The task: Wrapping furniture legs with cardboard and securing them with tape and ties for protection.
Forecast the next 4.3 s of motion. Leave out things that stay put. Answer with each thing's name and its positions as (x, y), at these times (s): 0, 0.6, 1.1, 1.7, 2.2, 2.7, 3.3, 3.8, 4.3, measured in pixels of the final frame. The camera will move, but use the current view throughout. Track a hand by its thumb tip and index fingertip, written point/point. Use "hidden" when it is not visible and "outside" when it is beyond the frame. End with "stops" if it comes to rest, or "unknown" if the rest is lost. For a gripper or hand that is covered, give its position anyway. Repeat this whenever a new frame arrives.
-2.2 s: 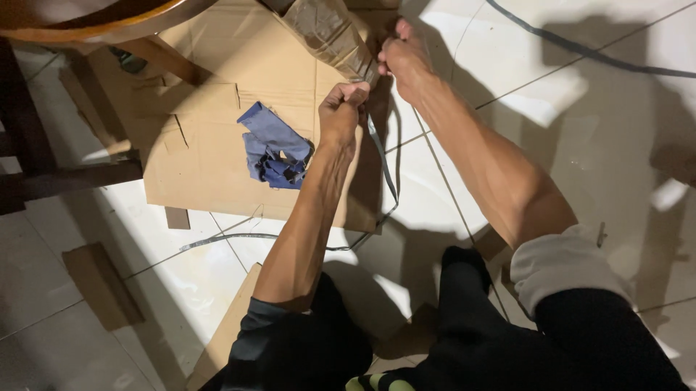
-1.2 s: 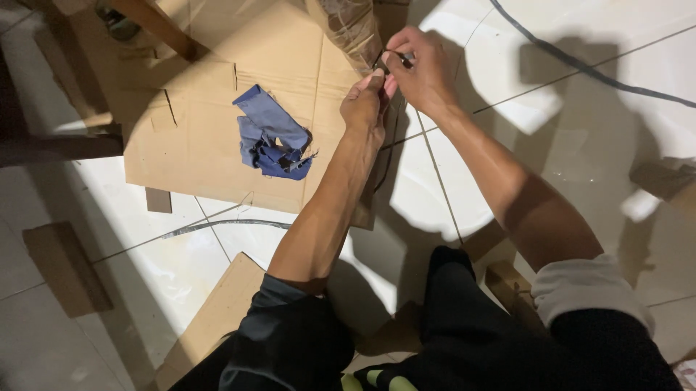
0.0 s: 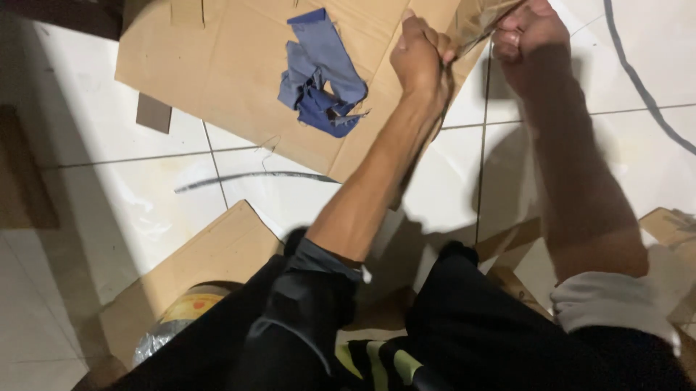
long grey fabric tie strip: (315, 177) (451, 123) (477, 166) (458, 169) (457, 167) (445, 156) (446, 163) (450, 161) (453, 159)
left hand: (411, 13)/(420, 41) (442, 22)/(436, 16) (455, 41)/(459, 46) (462, 43)/(463, 37) (471, 39)/(469, 39) (458, 38)/(454, 38) (465, 42)/(455, 38) (476, 43)/(463, 38) (464, 37)/(455, 35)
right hand: (508, 22)/(525, 12) (519, 7)/(518, 7) (499, 19)/(494, 26) (475, 53)/(477, 54) (476, 54)/(482, 61) (470, 54)/(473, 55) (465, 57)/(472, 59) (479, 48)/(477, 45) (468, 51)/(471, 47)

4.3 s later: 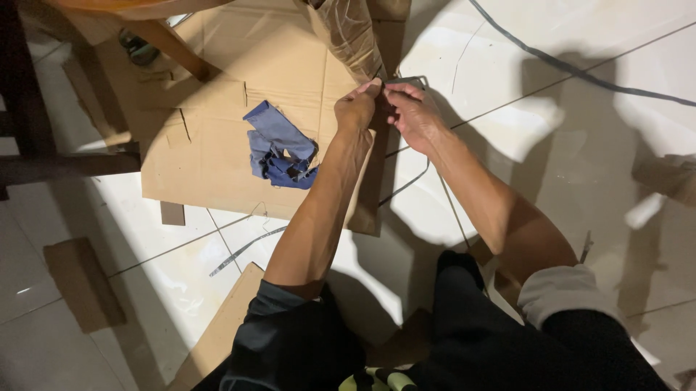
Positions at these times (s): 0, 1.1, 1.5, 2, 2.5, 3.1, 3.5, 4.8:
long grey fabric tie strip: (413, 179) (391, 140) (391, 141) (393, 150) (380, 80) (389, 125) (388, 134) (388, 131)
left hand: (381, 82)/(377, 82) (376, 81)/(360, 93) (373, 89)/(375, 75) (378, 85)/(370, 91) (373, 87)/(369, 92) (376, 90)/(373, 90) (384, 86)/(383, 85) (385, 113)/(386, 104)
right hand: (382, 93)/(385, 88) (382, 78)/(381, 78) (382, 77)/(385, 80) (382, 75)/(390, 70) (393, 65)/(386, 68) (402, 79)/(404, 79) (393, 95)/(390, 95) (408, 97)/(405, 110)

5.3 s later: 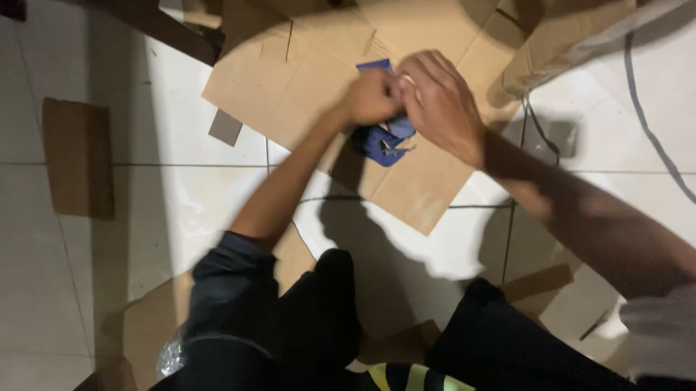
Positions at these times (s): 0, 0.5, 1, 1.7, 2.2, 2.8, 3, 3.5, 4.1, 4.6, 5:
long grey fabric tie strip: (552, 150) (552, 150) (552, 150) (552, 150) (552, 150) (496, 205) (497, 205) (497, 208) (507, 209) (573, 190) (573, 194)
green-handled scissors: hidden hidden (266, 20) (388, 175) (507, 184) (595, 172) (570, 165) (548, 148) (491, 171) stops
left hand: (399, 85)/(401, 80) outside (282, 40)/(247, 19) (377, 174)/(373, 149) (476, 169)/(480, 162) (496, 129)/(509, 134) (492, 125)/(501, 137) (487, 128)/(493, 140) (522, 109)/(515, 126) (521, 42)/(516, 65) (471, 37)/(480, 38)
right hand: (406, 82)/(400, 86) (443, 192)/(444, 196) (464, 200)/(466, 202) (440, 184)/(430, 181) (466, 186)/(466, 189) (595, 182)/(575, 196) (586, 170)/(561, 185) (540, 158)/(554, 172) (528, 146)/(511, 138) (566, 109)/(563, 121) unknown

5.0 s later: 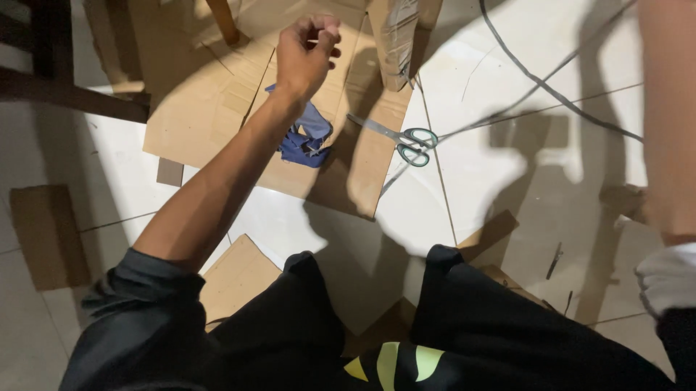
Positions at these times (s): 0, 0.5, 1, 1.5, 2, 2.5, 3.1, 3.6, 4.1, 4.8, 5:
long grey fabric tie strip: (464, 131) (480, 136) (484, 117) (488, 122) (474, 129) (447, 150) (482, 103) (486, 109) (409, 85) (412, 104) (413, 101)
left hand: (333, 29)/(342, 28) (403, 27)/(389, 11) (390, 39)/(378, 51) (351, 3)/(367, 14) (377, 43)/(382, 48) (388, 48)/(389, 56) (399, 63)/(392, 71) (391, 49)/(405, 54) (398, 41)/(402, 56) (399, 51)/(397, 52) (402, 46)/(399, 49)

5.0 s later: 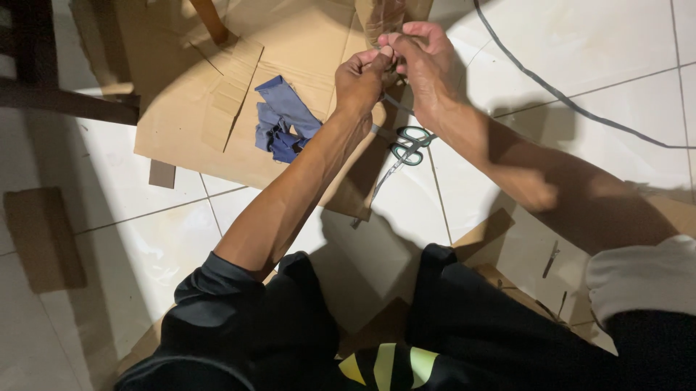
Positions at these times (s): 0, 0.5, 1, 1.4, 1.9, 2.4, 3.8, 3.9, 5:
long grey fabric tie strip: (400, 106) (427, 145) (400, 154) (379, 158) (363, 179) (415, 183) (415, 149) (412, 149) (402, 140)
left hand: (389, 49)/(386, 52) (387, 54)/(382, 54) (387, 54)/(382, 65) (369, 45)/(368, 56) (364, 55)/(362, 68) (384, 62)/(387, 73) (392, 55)/(390, 54) (393, 53)/(393, 55) (388, 66)/(389, 61)
right hand: (390, 39)/(403, 28) (384, 41)/(394, 35) (414, 35)/(414, 42) (425, 12)/(428, 15) (427, 30)/(422, 14) (424, 28)/(429, 26) (398, 75)/(396, 73) (397, 75)/(395, 75) (400, 58)/(412, 47)

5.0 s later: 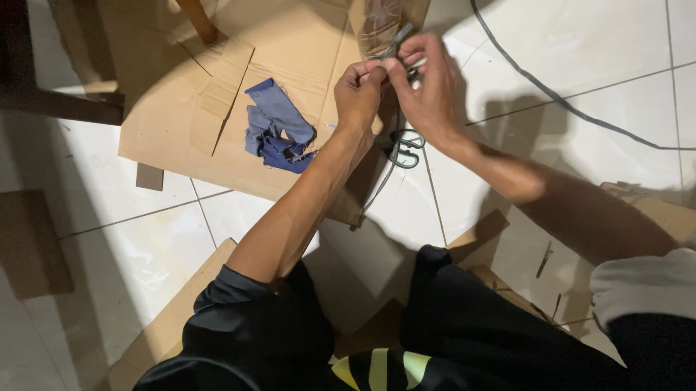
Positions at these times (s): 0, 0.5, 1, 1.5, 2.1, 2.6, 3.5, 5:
long grey fabric tie strip: (396, 147) (403, 125) (406, 120) (406, 121) (406, 120) (430, 161) (430, 181) (413, 182)
left hand: (381, 70)/(382, 65) (371, 56)/(372, 64) (364, 61)/(360, 60) (361, 65)/(360, 66) (352, 69)/(369, 65) (395, 79)/(402, 72) (404, 49)/(410, 61) (388, 57)/(386, 68)
right hand: (393, 64)/(405, 53) (393, 51)/(395, 56) (401, 54)/(396, 49) (397, 54)/(399, 45) (427, 15)/(429, 16) (414, 38)/(409, 37) (416, 54)/(410, 42) (398, 60)/(398, 57)

